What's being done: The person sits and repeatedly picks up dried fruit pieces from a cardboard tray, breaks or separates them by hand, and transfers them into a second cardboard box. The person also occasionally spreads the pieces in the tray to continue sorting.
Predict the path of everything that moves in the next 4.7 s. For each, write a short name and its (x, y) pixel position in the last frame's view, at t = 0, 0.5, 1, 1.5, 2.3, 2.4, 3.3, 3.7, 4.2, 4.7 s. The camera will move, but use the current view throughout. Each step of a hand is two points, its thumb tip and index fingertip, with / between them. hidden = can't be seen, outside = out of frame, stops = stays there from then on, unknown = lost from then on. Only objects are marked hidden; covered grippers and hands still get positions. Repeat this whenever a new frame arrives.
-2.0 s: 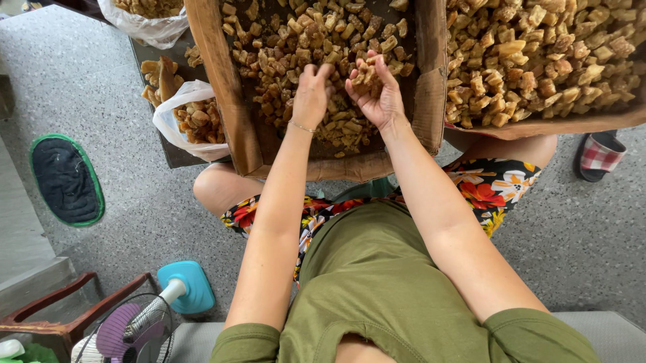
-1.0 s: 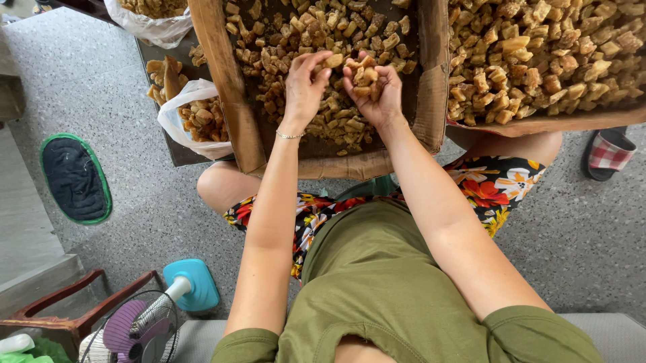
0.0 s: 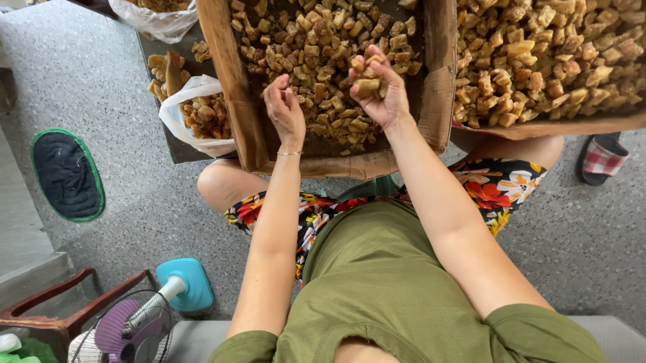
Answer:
handful of dried fruit pieces: (370, 79) (553, 27) hidden hidden hidden hidden hidden hidden hidden hidden
left hand: (289, 90)/(287, 77) (323, 86)/(318, 66) (320, 86)/(321, 72) (324, 87)/(324, 64) (307, 83)/(315, 75) (319, 81)/(323, 74) (354, 83)/(354, 58) (345, 101)/(359, 61) (333, 94)/(327, 72) (353, 92)/(354, 70)
right hand: (372, 61)/(370, 44) outside (387, 85)/(395, 39) (391, 74)/(396, 43) (387, 56)/(360, 48) (385, 57)/(358, 49) (392, 57)/(351, 54) (391, 55)/(352, 53) (399, 54)/(358, 51) (380, 59)/(350, 57)

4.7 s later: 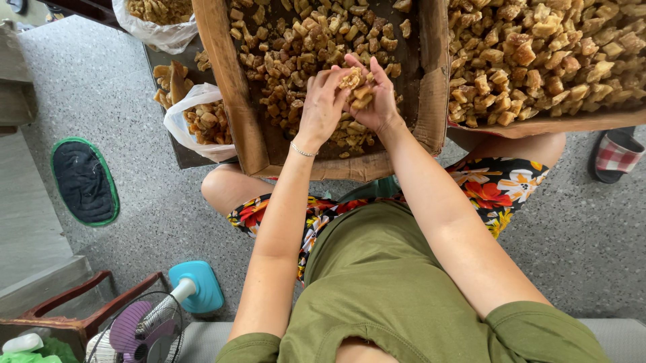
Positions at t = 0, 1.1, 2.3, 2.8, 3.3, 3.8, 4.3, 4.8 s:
handful of dried fruit pieces: hidden hidden hidden (342, 83) (356, 88) (352, 91) (360, 82) (360, 83)
left hand: (350, 92)/(350, 70) (287, 88)/(284, 77) (287, 75)/(277, 62) (329, 69)/(343, 57) (330, 69)/(333, 49) (327, 70)/(331, 54) (274, 111)/(268, 98) (288, 113)/(281, 105)
right hand: (376, 59)/(347, 57) (358, 63)/(346, 56) (356, 73)/(355, 64) (375, 60)/(342, 64) (381, 59)/(353, 55) (368, 67)/(343, 67) (390, 55)/(356, 63) (393, 59)/(358, 59)

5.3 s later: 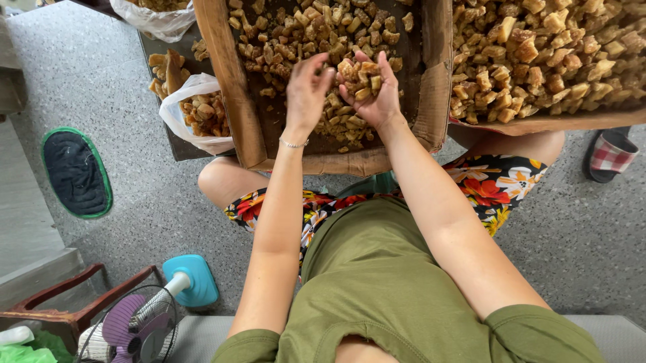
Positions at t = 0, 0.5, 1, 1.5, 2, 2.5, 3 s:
handful of dried fruit pieces: (360, 78) (440, 26) hidden hidden hidden hidden hidden
left hand: (328, 74)/(324, 58) (271, 94)/(266, 88) (289, 119)/(274, 119) (309, 135)/(288, 125) (287, 121)/(282, 119) (343, 127)/(336, 128) (323, 105)/(325, 99)
right hand: (385, 54)/(359, 53) (467, 2)/(442, 7) unknown

